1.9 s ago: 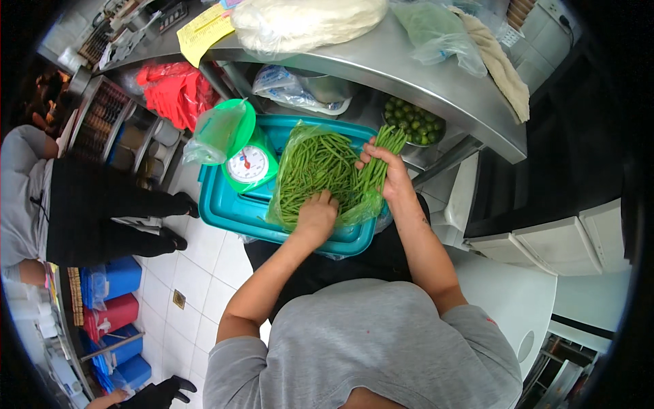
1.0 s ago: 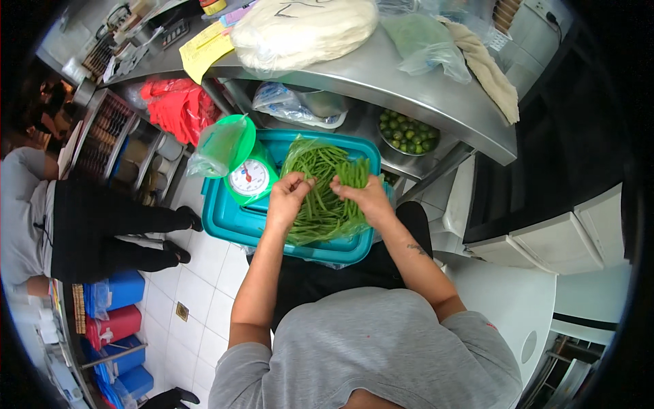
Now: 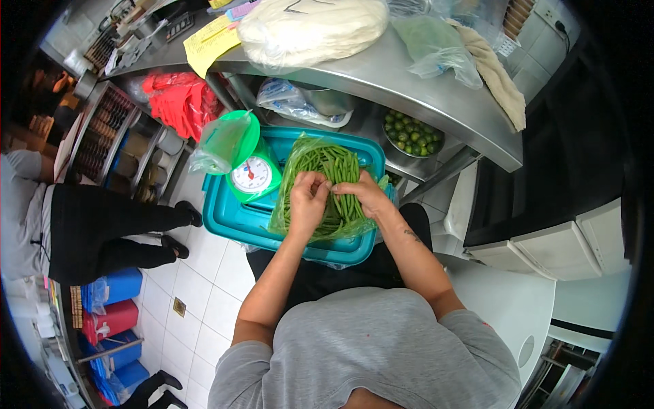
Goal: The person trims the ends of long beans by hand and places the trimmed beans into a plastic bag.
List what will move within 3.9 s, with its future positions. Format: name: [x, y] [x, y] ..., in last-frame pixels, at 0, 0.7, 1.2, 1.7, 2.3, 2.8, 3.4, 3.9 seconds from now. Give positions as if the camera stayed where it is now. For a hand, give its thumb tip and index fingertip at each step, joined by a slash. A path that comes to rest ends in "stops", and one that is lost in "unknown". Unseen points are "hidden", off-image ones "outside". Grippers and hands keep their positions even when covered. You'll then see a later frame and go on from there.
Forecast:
bunch of green beans: [347, 186] [350, 189] [345, 187] [345, 185] [342, 187] [336, 188] [331, 188] [331, 187]
left hand: [327, 182]/[325, 178] [322, 176]/[323, 175] [323, 176]/[322, 175] [315, 167]/[318, 169] [314, 178]/[315, 171] [309, 178]/[307, 176] [290, 179]/[292, 170] [297, 189]/[305, 183]
right hand: [334, 186]/[332, 174] [336, 189]/[333, 178] [330, 187]/[329, 177] [329, 183]/[329, 176] [327, 187]/[326, 180] [322, 191]/[319, 181] [318, 198]/[317, 189] [326, 199]/[325, 186]

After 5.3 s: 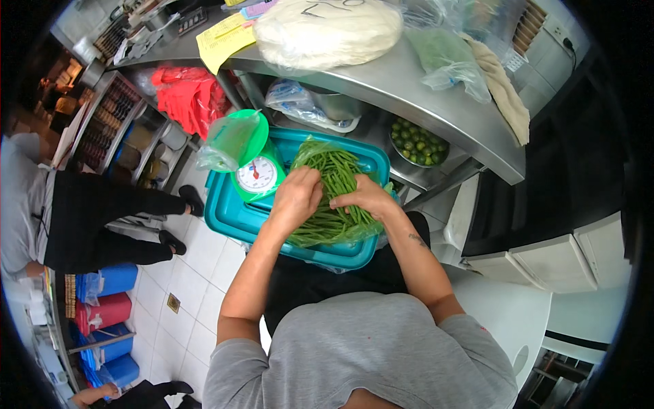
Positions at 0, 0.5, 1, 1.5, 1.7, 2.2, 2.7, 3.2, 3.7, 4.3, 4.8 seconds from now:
bunch of green beans: [345, 191] [369, 171] [349, 175] [349, 177] [368, 172] [354, 177] [342, 179] [317, 189] [219, 192] [221, 168] [232, 164]
left hand: [318, 181]/[315, 178] [312, 173]/[313, 171] [317, 183]/[313, 186] [316, 183]/[311, 193] [324, 189]/[317, 197] [326, 184]/[323, 191] [343, 183]/[318, 155] [322, 202]/[313, 171] [235, 200]/[231, 185] [233, 171]/[227, 158] [241, 176]/[228, 168]
right hand: [334, 201]/[332, 190] [364, 164]/[353, 157] [345, 169]/[336, 160] [344, 170]/[337, 160] [360, 162]/[354, 154] [349, 162]/[346, 155] [336, 166]/[333, 162] [306, 189]/[298, 171] [229, 174]/[234, 149] [236, 147]/[236, 142] [225, 142]/[231, 138]

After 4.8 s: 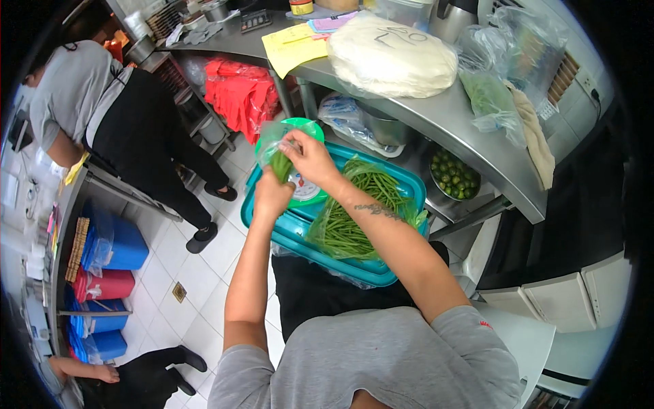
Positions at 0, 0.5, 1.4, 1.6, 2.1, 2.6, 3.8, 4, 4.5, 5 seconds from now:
small bunch of green beans: hidden hidden hidden hidden hidden hidden [367, 191] [359, 200] [363, 210] [373, 214]
left hand: [287, 181]/[275, 170] [270, 150]/[276, 146] [281, 142]/[276, 131] [291, 144]/[285, 127] [306, 219]/[310, 207] [346, 249]/[353, 241] [350, 177]/[347, 158] [366, 170]/[367, 160] [354, 193]/[355, 182] [359, 189]/[362, 184]
right hand: [281, 145]/[286, 142] [277, 157]/[263, 147] [273, 169]/[265, 158] [277, 176]/[271, 159] [365, 183]/[361, 178] [377, 236]/[377, 227] [354, 192]/[349, 197] [344, 204]/[343, 195] [364, 187]/[354, 189] [361, 205]/[356, 213]

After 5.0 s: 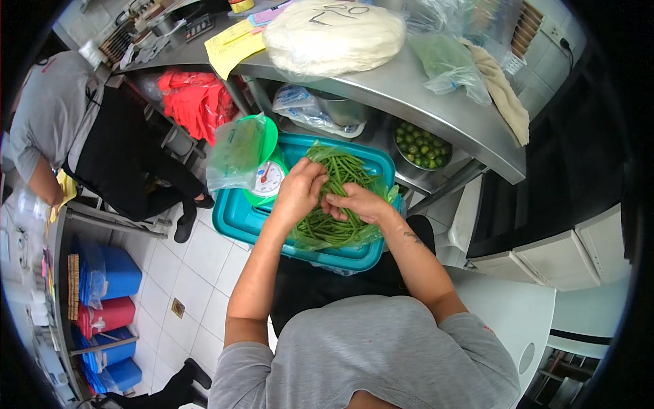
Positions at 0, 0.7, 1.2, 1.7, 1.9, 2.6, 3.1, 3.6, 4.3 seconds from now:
left hand: [320, 176]/[322, 170] [318, 178]/[316, 177] [326, 188]/[326, 190] [324, 186]/[322, 186] [309, 185]/[306, 187] [320, 192]/[320, 195] [322, 194]/[320, 192] [323, 191]/[321, 194] [317, 181]/[318, 187]
right hand: [326, 192]/[324, 200] [331, 192]/[328, 200] [338, 199]/[328, 190] [333, 199]/[324, 199] [334, 191]/[327, 199] [330, 196]/[328, 198] [329, 197]/[329, 185] [328, 200]/[324, 198] [322, 205]/[323, 191]

